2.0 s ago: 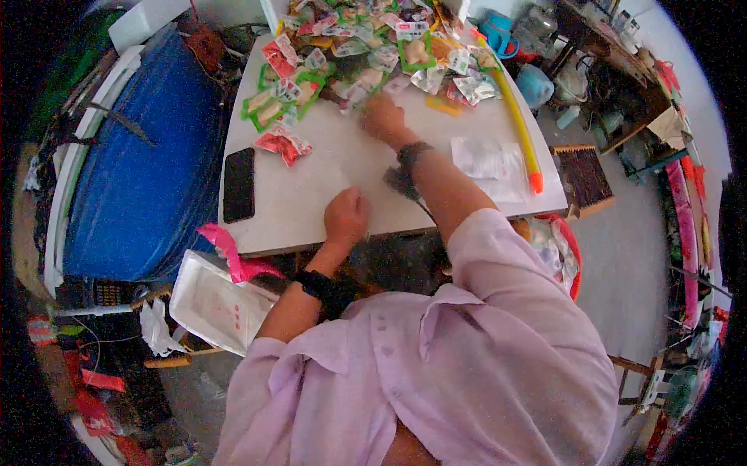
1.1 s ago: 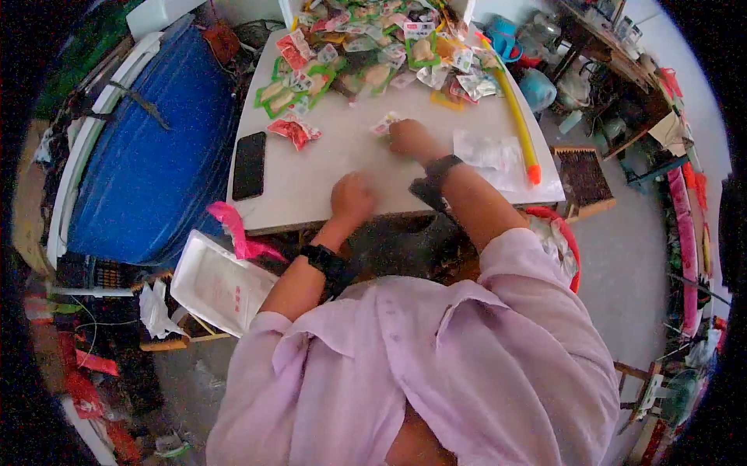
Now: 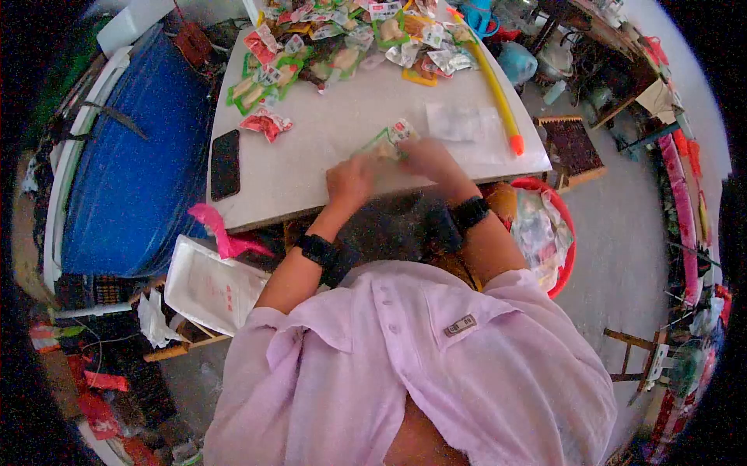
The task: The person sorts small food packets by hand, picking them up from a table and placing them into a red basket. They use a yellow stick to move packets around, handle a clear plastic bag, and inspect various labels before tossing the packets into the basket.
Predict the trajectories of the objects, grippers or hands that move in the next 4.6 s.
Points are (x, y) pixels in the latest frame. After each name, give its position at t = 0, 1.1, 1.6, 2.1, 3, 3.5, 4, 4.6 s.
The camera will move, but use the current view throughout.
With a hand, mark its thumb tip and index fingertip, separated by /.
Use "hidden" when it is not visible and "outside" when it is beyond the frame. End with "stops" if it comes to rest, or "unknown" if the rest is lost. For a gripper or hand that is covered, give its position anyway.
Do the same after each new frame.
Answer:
green-edged snack packet: (386, 142) (347, 143) (325, 148) (326, 147) (319, 147) (322, 150) stops
green-edged snack packet: hidden hidden hidden hidden (360, 73) (365, 116) (365, 116) (406, 132)
clear plastic bag: (360, 151) (349, 144) (330, 148) (330, 147) (327, 149) (332, 150) stops
left hand: (368, 170)/(363, 160) (366, 165)/(368, 152) (362, 170)/(360, 164) (365, 171)/(359, 172) (366, 170)/(360, 171) (366, 172)/(362, 170) (364, 180)/(361, 180) (364, 179)/(358, 174)
right hand: (400, 163)/(402, 156) (371, 172)/(370, 166) (391, 149)/(387, 140) (428, 46)/(431, 46) (377, 88)/(378, 89) (391, 120)/(400, 106) (383, 126)/(388, 113) (432, 139)/(432, 134)

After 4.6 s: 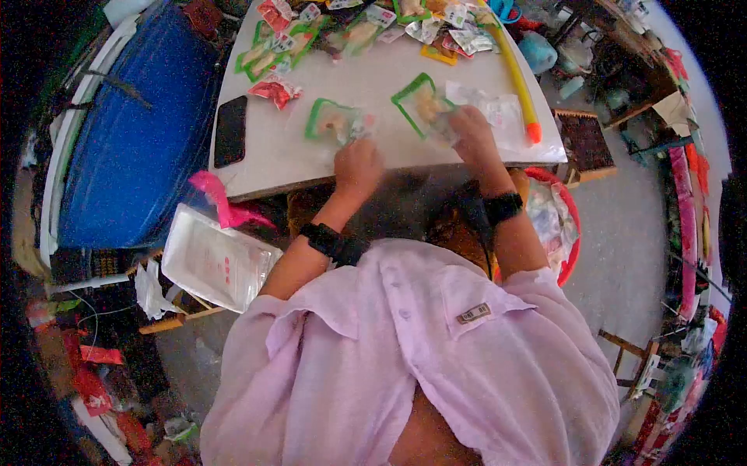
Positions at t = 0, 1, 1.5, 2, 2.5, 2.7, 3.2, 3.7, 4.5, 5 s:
green-edged snack packet: (336, 122) (342, 123) (346, 124) (353, 127) (421, 217) (494, 200) (569, 220) (545, 265) hidden hidden
green-edged snack packet: (425, 107) (358, 136) (337, 135) (347, 137) (417, 227) (487, 203) (568, 226) (544, 270) hidden hidden
clear plastic bag: (344, 126) (350, 129) (347, 131) (358, 135) (430, 220) (494, 199) (571, 219) (542, 264) (549, 243) hidden
left hand: (377, 152)/(371, 147) (391, 149)/(387, 145) (386, 161)/(386, 152) (362, 163)/(370, 148) (381, 187)/(394, 177) (403, 195)/(412, 185) (490, 340)/(500, 328) (511, 329)/(525, 322) (312, 203)/(313, 197) (248, 240)/(243, 236)
right hand: (452, 117)/(451, 111) (400, 158)/(394, 150) (380, 161)/(379, 160) (401, 157)/(403, 128) (448, 195)/(455, 192) (530, 195)/(530, 185) (589, 221)/(591, 226) (565, 266)/(566, 270) (535, 251)/(538, 247) (509, 185)/(513, 174)

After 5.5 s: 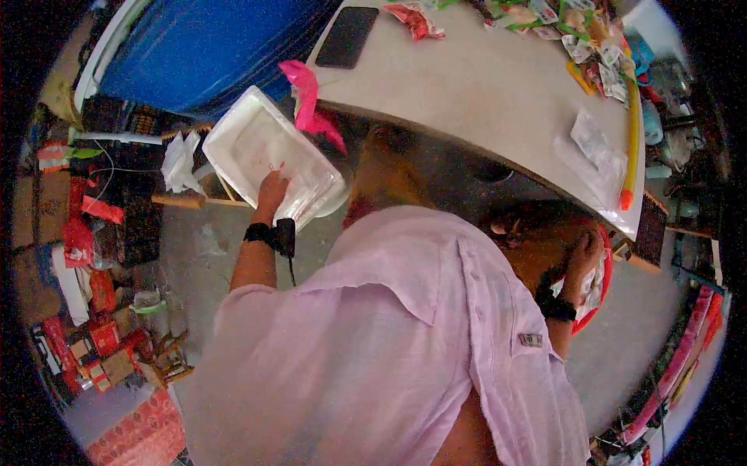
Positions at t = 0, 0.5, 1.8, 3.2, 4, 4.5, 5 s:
clear plastic bag: (278, 163) (273, 148) (475, 79) (492, 98) (449, 79) stops
yellow stick with orange ends: (634, 134) (634, 134) (634, 134) (634, 134) (650, 134) (637, 162) (622, 188)
left hand: (289, 182)/(284, 176) (248, 136)/(248, 132) (489, 116)/(490, 112) (484, 134)/(484, 115) (441, 112)/(447, 98) stops
right hand: (587, 236)/(592, 226) (604, 226)/(605, 223) (493, 112)/(493, 116) (503, 125)/(495, 122) (642, 180)/(640, 181) (617, 224)/(634, 211) (593, 273)/(613, 252)

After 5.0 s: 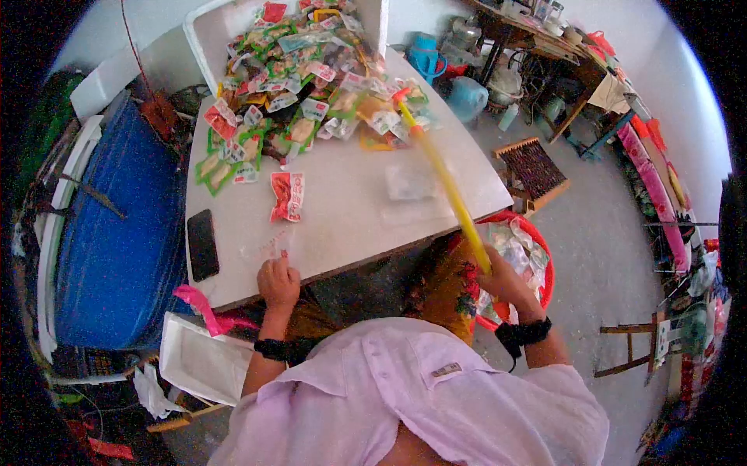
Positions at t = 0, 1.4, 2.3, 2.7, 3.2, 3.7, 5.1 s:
yellow stick with orange ends: (451, 196) (421, 181) (407, 166) (376, 206) (349, 134) (358, 158) (319, 169)
right hand: (480, 275)/(482, 245) (446, 235)/(444, 240) (428, 224)/(429, 207) (417, 279)/(413, 255) (384, 199)/(387, 179) (394, 227)/(395, 205) (375, 214)/(370, 192)

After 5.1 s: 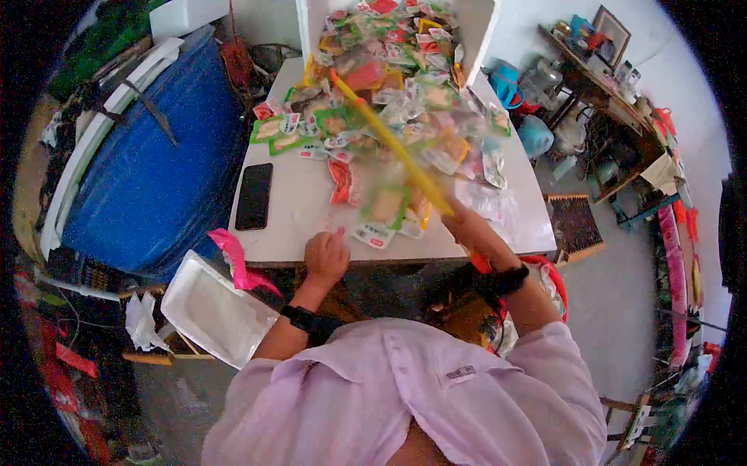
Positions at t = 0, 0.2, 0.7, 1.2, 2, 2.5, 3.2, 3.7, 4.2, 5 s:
yellow stick with orange ends: (405, 161) (401, 163) (343, 175) (390, 215) (374, 216) (363, 165) (396, 196) (437, 156) (449, 193) (519, 201)
right hand: (447, 220)/(446, 198) (446, 228)/(445, 208) (395, 224)/(392, 206) (460, 296)/(458, 274) (450, 289)/(445, 268) (423, 227)/(420, 203) (467, 272)/(465, 248) (466, 229)/(469, 211) (480, 283)/(483, 264) (517, 269)/(522, 257)

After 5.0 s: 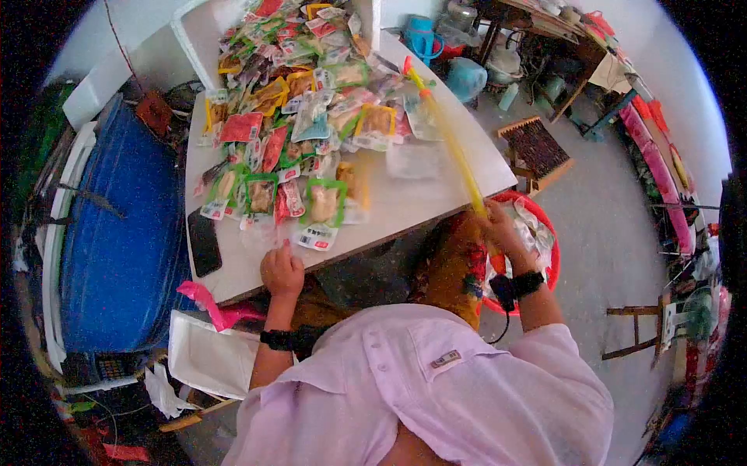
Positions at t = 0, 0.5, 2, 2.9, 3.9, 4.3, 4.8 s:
clear plastic bag: (268, 235) (269, 235) (271, 235) (273, 239) (269, 248) (296, 248) (300, 261)
yellow stick with orange ends: (453, 149) (482, 167) (467, 171) (455, 115) (440, 127) stops
left hand: (290, 256)/(287, 249) (290, 256)/(287, 251) (291, 257)/(288, 252) (289, 256)/(287, 248) (288, 260)/(283, 258) (313, 269)/(307, 259) (302, 268)/(296, 267)
right hand: (478, 218)/(480, 204) (494, 235)/(498, 219) (501, 242)/(498, 227) (480, 156)/(484, 145) (347, 234)/(347, 224) (308, 262)/(313, 261) (315, 272)/(311, 260)

